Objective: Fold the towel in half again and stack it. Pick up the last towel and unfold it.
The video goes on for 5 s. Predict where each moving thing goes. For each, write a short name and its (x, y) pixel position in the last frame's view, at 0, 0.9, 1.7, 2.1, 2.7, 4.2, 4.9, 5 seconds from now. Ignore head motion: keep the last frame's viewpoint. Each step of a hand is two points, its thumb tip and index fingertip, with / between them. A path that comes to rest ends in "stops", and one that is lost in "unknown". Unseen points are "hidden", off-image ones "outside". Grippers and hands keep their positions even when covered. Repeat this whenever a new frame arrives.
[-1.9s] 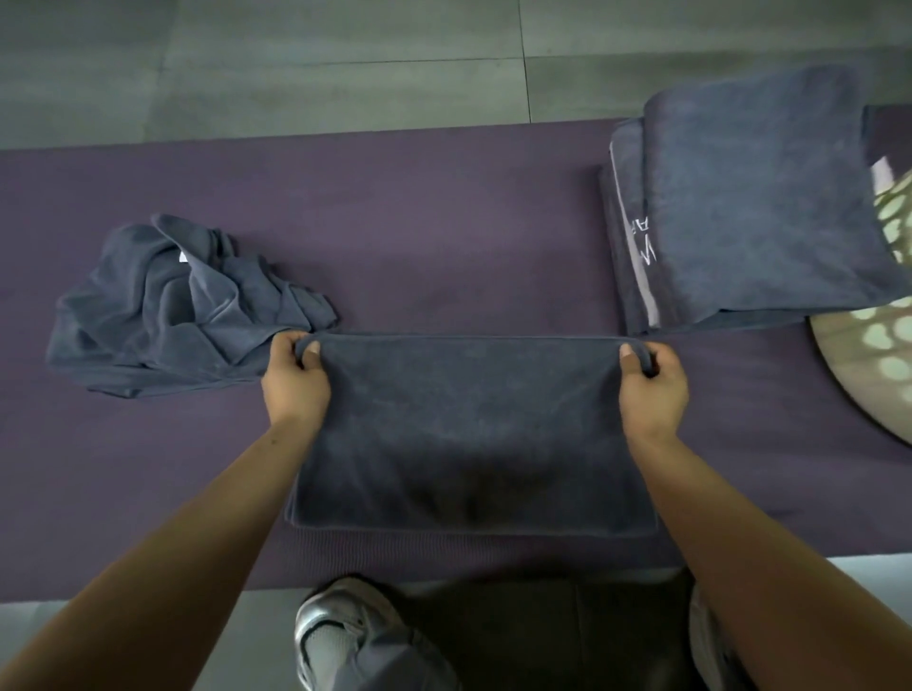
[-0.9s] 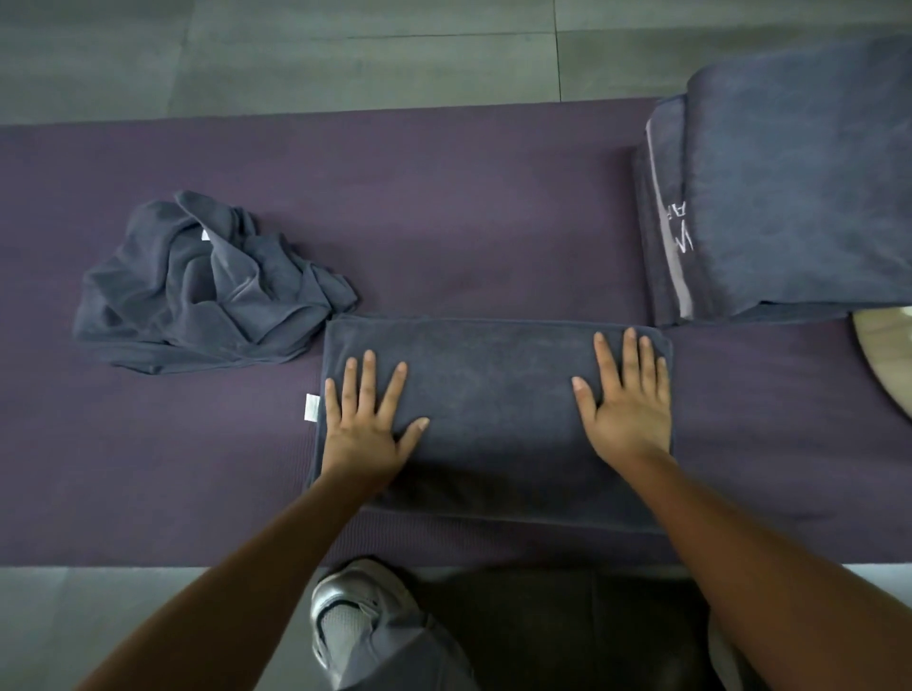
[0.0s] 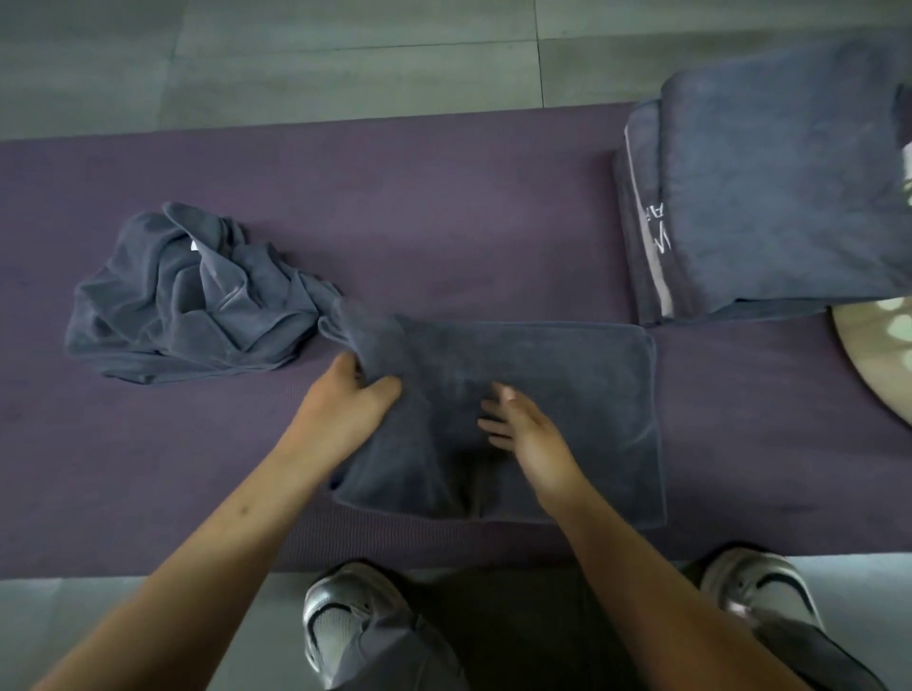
gray towel: (499, 420) (559, 418) (518, 404) (628, 260) (755, 201) (784, 175) stops
left hand: (393, 375)/(383, 363) (529, 442)/(519, 391) (491, 380)/(481, 355) (598, 222)/(578, 193) (714, 178)/(722, 166) (323, 373)/(281, 329) (288, 312)/(281, 311) (322, 313)/(316, 310)
right hand: (501, 387)/(484, 381) (640, 436)/(656, 439) (583, 392)/(585, 391) (755, 220)/(781, 252) (903, 167)/outside (417, 374)/(414, 333) (394, 330)/(399, 314) (391, 298)/(385, 295)

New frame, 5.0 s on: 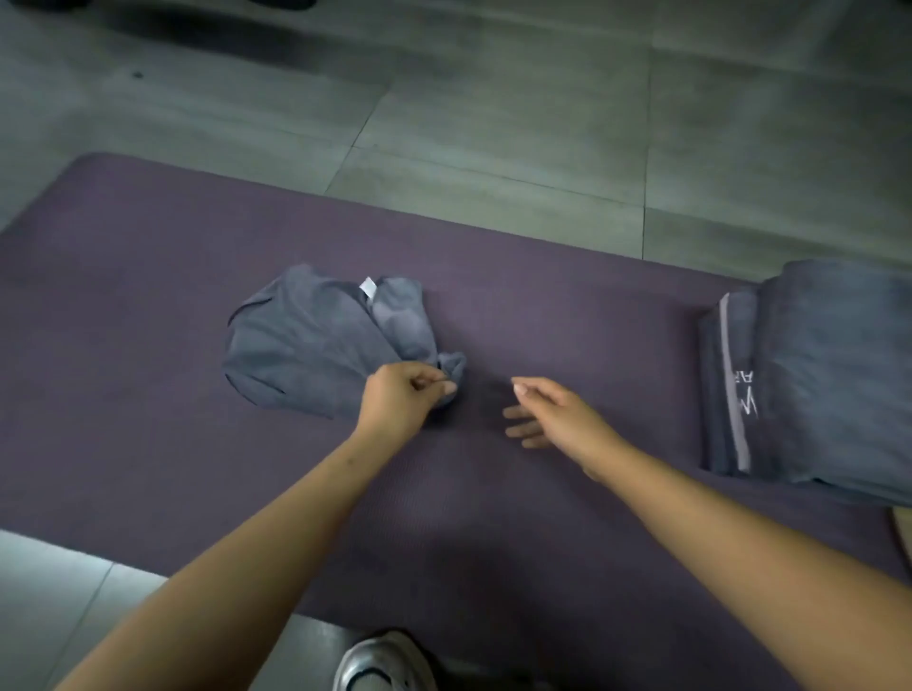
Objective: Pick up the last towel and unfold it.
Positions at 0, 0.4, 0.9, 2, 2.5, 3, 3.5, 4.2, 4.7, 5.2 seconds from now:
gray towel: (336, 342) (448, 421) (472, 437) (476, 479) (508, 450) (582, 430) (621, 420) (607, 397) (598, 353) (718, 297)
left hand: (449, 383)/(441, 377) (619, 454)/(625, 467) (521, 410)/(515, 401) (506, 403)/(501, 404) (527, 346)/(534, 367) (667, 315)/(658, 328) (678, 364)/(673, 300) (575, 280)/(540, 303) (537, 156)/(524, 219) (641, 119)/(602, 236)
right hand: (514, 386)/(504, 381) (615, 434)/(599, 443) (621, 451)/(614, 448) (519, 425)/(527, 431) (603, 375)/(620, 376) (709, 295)/(681, 314) (837, 218)/(770, 246) (856, 237)/(822, 261) (877, 170)/(851, 205) outside

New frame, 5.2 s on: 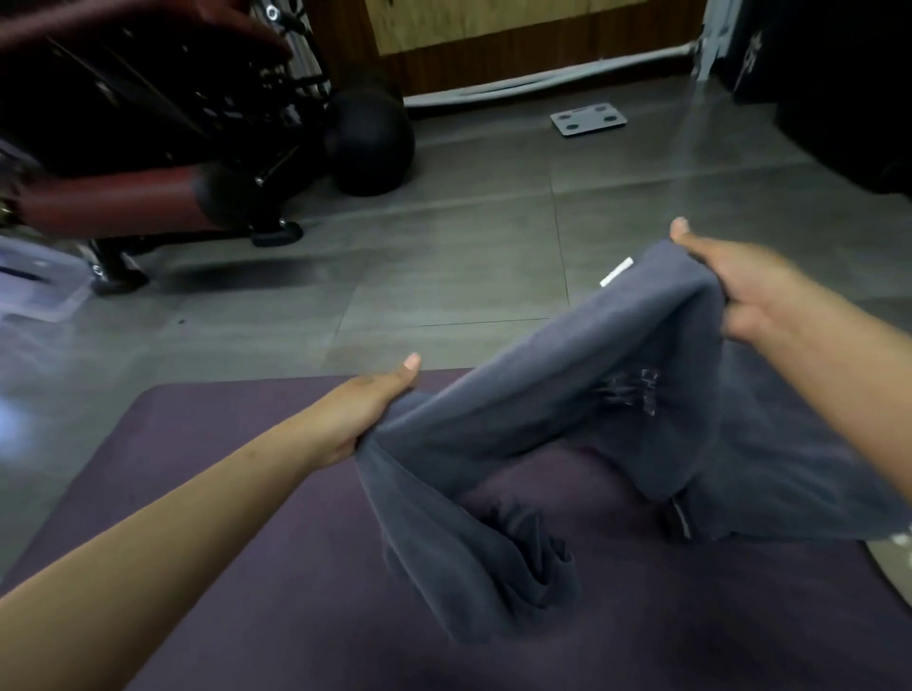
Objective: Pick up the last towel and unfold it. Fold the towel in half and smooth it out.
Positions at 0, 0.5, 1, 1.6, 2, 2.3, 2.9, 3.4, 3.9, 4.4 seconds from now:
gray towel: (520, 427) (515, 507) (472, 509) (461, 495) (468, 492) (471, 492) (467, 498) (468, 504) (468, 498) (467, 506)
left hand: (424, 351)/(440, 407) (533, 405)/(541, 396) (395, 388)/(415, 391) (333, 404)/(343, 407) (404, 438)/(384, 416) (486, 573)/(482, 551) (415, 558)/(421, 550) (558, 633)/(556, 575) (521, 560)/(521, 567) (477, 530)/(481, 510)
right hand: (658, 212)/(640, 251) (511, 373)/(512, 386) (539, 517)/(549, 511) (542, 360)/(546, 366) (514, 417)/(520, 407) (529, 520)/(545, 531) (539, 536)/(544, 532) (578, 588)/(573, 576) (538, 558)/(525, 544) (505, 526)/(510, 521)

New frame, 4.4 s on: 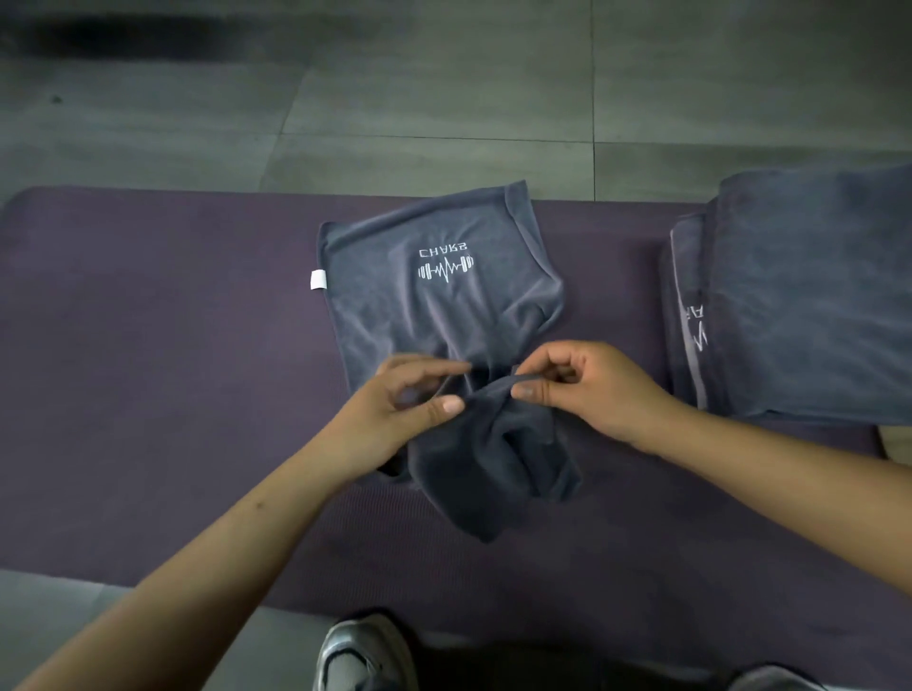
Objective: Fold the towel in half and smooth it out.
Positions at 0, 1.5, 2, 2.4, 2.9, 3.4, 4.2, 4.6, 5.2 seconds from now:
gray towel: (453, 363) (436, 380) (477, 366) (530, 457) hidden (511, 438) (465, 351) (475, 366) (475, 365)
left hand: (467, 394)/(472, 369) (267, 337)/(301, 338) (293, 258)/(322, 293) (175, 257)/(244, 318) unknown
right hand: (505, 391)/(512, 385) (565, 425)/(556, 428) (634, 253)/(659, 295) unknown

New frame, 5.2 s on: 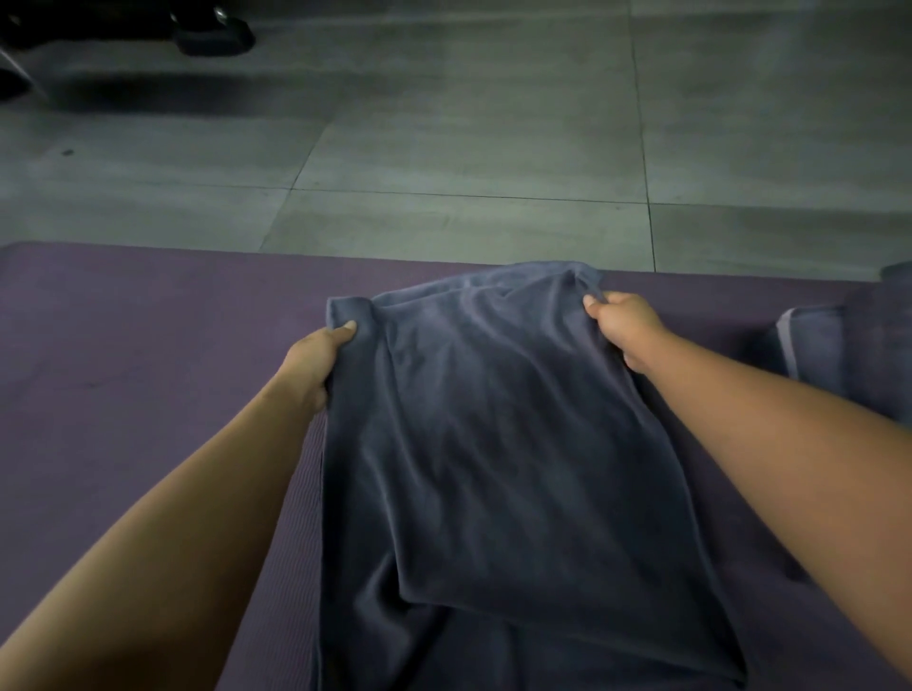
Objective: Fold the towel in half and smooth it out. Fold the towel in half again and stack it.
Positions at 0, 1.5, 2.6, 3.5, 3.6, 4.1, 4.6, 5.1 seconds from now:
gray towel: (506, 477) (524, 680) (532, 643) (534, 641) (533, 640) (527, 667) (564, 488) hidden
left hand: (358, 322)/(359, 336) outside (370, 665)/(372, 633) (372, 665)/(376, 657) (366, 661)/(367, 649) (284, 621)/(290, 604) (42, 249)/(1, 195) unknown
right hand: (583, 296)/(581, 296) outside (723, 664)/(740, 653) (721, 648)/(743, 651) (725, 647)/(745, 651) (761, 598)/(797, 620) outside unknown

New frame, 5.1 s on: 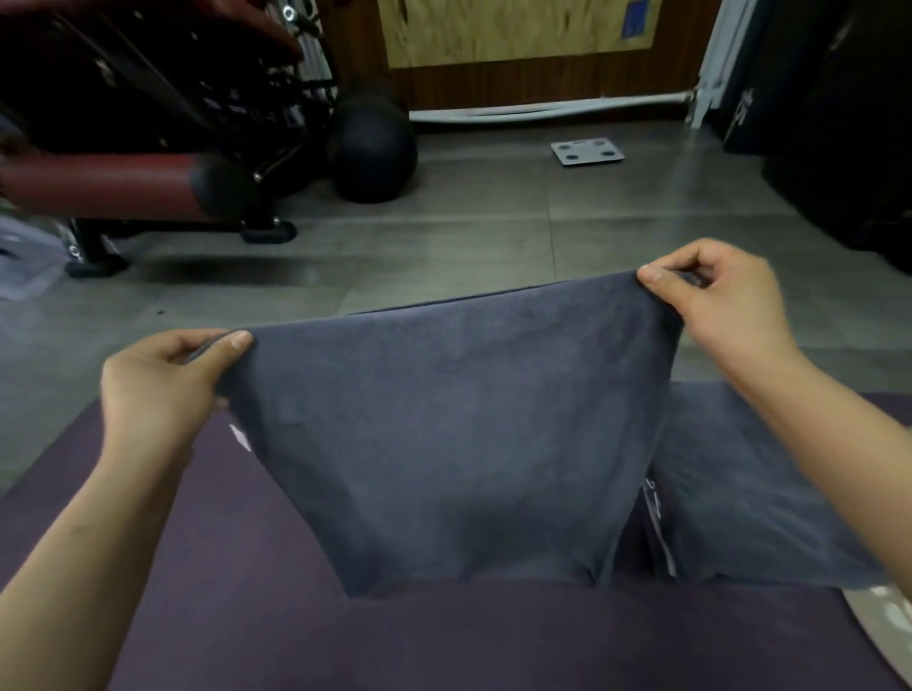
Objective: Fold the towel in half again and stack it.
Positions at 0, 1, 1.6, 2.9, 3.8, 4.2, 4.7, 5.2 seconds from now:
gray towel: (459, 435) (458, 466) (479, 621) (467, 555) stops
left hand: (242, 328)/(237, 327) (289, 504)/(276, 527) (325, 666)/(304, 688) (383, 546)/(351, 511) (469, 630)/(435, 560) (468, 633)/(434, 561) (462, 626)/(428, 561) (457, 593)/(434, 533)
right hand: (636, 265)/(646, 272) (609, 451)/(622, 455) (635, 632)/(648, 634) (554, 521)/(579, 489) (622, 605)/(619, 600) (620, 616)/(616, 609) (605, 596)/(625, 602) (509, 549)/(500, 507)

